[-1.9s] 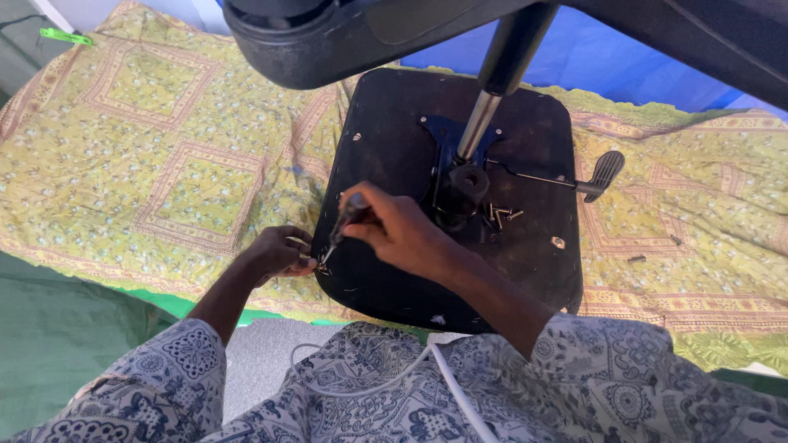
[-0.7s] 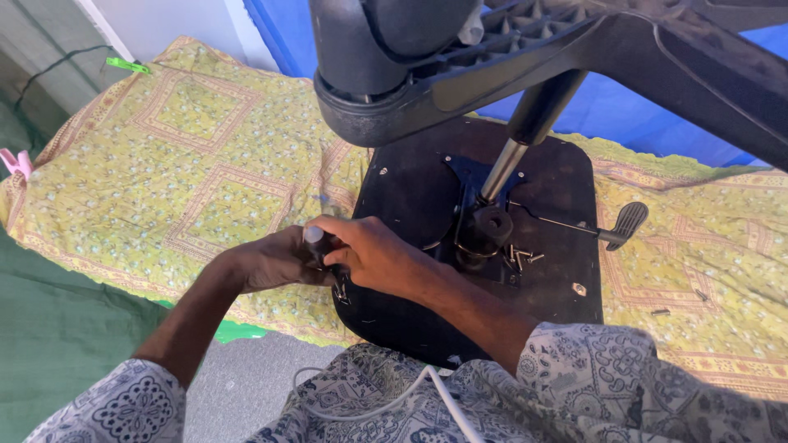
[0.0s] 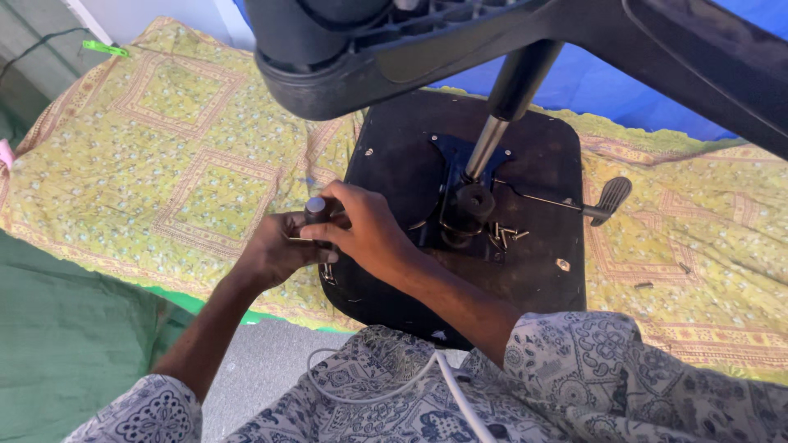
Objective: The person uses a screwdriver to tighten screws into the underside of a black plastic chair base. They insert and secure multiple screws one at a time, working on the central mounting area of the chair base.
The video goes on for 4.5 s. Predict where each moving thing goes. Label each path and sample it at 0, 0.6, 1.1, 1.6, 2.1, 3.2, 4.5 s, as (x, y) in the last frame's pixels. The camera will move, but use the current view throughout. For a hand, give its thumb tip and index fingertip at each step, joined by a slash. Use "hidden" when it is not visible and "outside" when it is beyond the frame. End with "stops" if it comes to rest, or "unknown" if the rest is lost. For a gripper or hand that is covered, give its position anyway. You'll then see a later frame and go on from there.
black-handled screwdriver with grey cap: (320, 230) (314, 246) (316, 244) (317, 247) (314, 245) (311, 239) (306, 252)
left hand: (327, 250)/(336, 225) (314, 270)/(319, 262) (321, 268)/(318, 253) (321, 269)/(326, 252) (328, 266)/(322, 243) (318, 265)/(316, 258) (321, 259)/(317, 232)
right hand: (304, 232)/(317, 208) (317, 244)/(298, 221) (303, 252)/(309, 215) (315, 250)/(311, 219) (307, 251)/(302, 221) (318, 238)/(307, 209) (294, 267)/(299, 234)

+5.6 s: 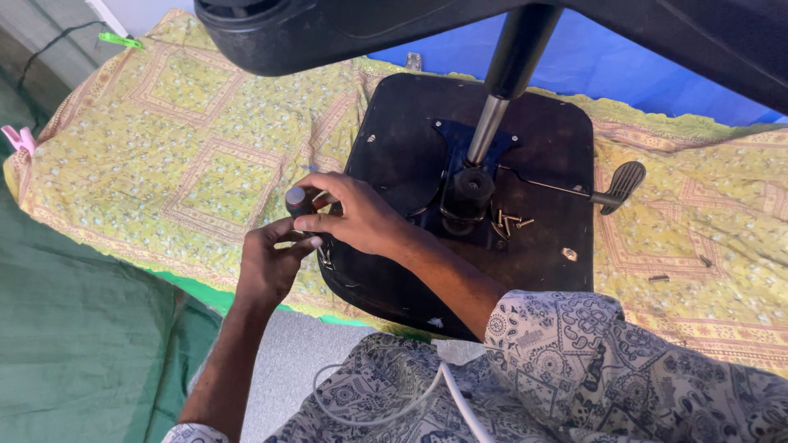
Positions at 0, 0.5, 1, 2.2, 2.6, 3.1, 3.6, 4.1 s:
left hand: (319, 242)/(316, 225) (310, 247)/(313, 227) (315, 252)/(322, 223) (327, 239)/(319, 205) (306, 246)/(315, 223) (322, 241)/(311, 224) (314, 241)/(306, 244) (322, 233)/(309, 219)
right hand: (297, 228)/(295, 194) (293, 231)/(291, 194) (295, 243)/(298, 212) (291, 225)/(286, 192) (295, 220)/(283, 187) (293, 223)/(293, 187) (308, 219)/(296, 192) (299, 208)/(301, 173)

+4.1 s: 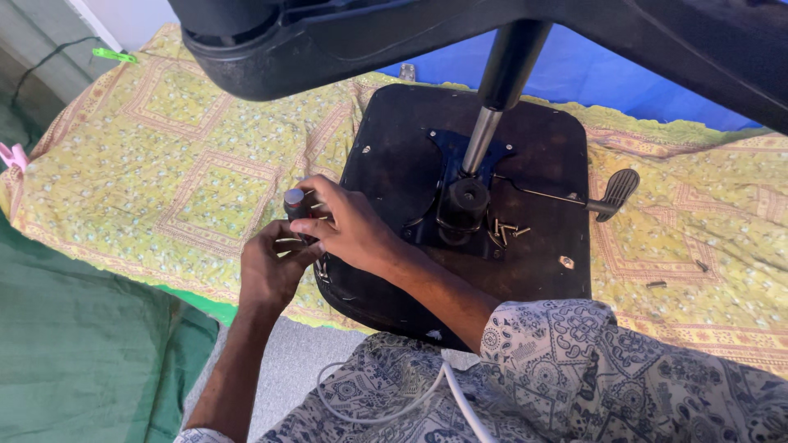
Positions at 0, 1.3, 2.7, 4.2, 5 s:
left hand: (318, 249)/(305, 236) (322, 255)/(320, 229) (328, 253)/(328, 235) (323, 259)/(326, 247) (318, 257)/(312, 254)
right hand: (294, 225)/(296, 191) (288, 242)/(291, 225) (309, 226)/(308, 198) (295, 240)/(293, 203) (299, 236)/(290, 212)

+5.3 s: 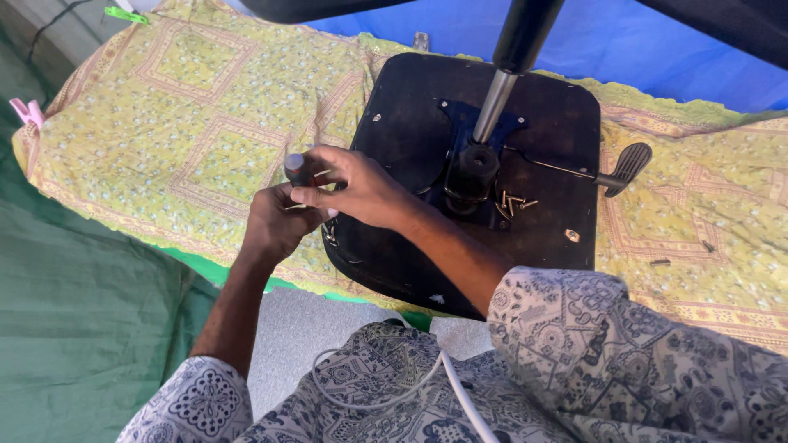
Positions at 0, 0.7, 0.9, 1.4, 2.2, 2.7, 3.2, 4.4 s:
black-handled screwdriver with grey cap: (305, 188) (307, 184) (314, 191) (316, 187) (315, 188) (317, 194) (316, 187) (324, 187)
left hand: (330, 210)/(329, 195) (322, 212)/(324, 199) (329, 215)/(329, 201) (322, 215)/(326, 207) (325, 214)/(329, 200) (331, 219)/(328, 195) (322, 216)/(320, 209) (340, 209)/(317, 195)
right hand: (299, 199)/(294, 165) (301, 194)/(306, 158) (298, 202)/(306, 164) (310, 185)/(308, 157) (312, 189)/(302, 161) (308, 203)/(311, 177) (316, 185)/(312, 159) (304, 195)/(315, 162)

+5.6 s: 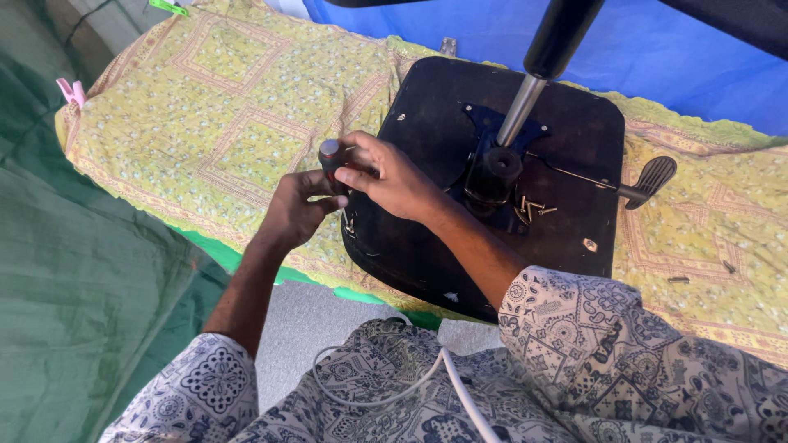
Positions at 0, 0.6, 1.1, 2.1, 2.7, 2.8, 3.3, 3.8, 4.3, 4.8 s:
right hand: (336, 174)/(329, 147) (329, 178)/(322, 149) (326, 184)/(327, 152) (326, 179)/(322, 157) (326, 189)/(321, 164) (331, 182)/(332, 151) (333, 181)/(324, 158) (332, 177)/(328, 154) (328, 184)/(332, 157) (335, 180)/(328, 152)

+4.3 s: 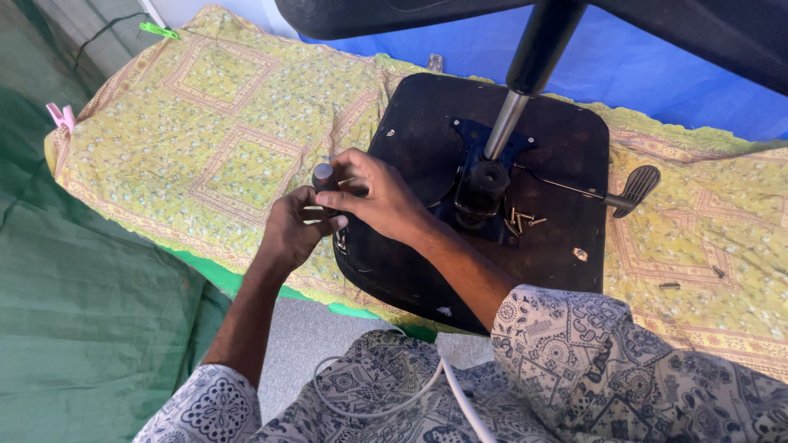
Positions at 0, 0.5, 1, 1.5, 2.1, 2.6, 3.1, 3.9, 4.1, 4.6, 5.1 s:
right hand: (321, 200)/(325, 173) (328, 195)/(320, 168) (321, 197)/(324, 164) (306, 207)/(324, 169) (316, 190)/(321, 162) (319, 193)/(315, 165) (306, 205)/(312, 173) (312, 193)/(318, 164) (323, 186)/(328, 155) (312, 199)/(315, 165) (314, 201)/(313, 171)

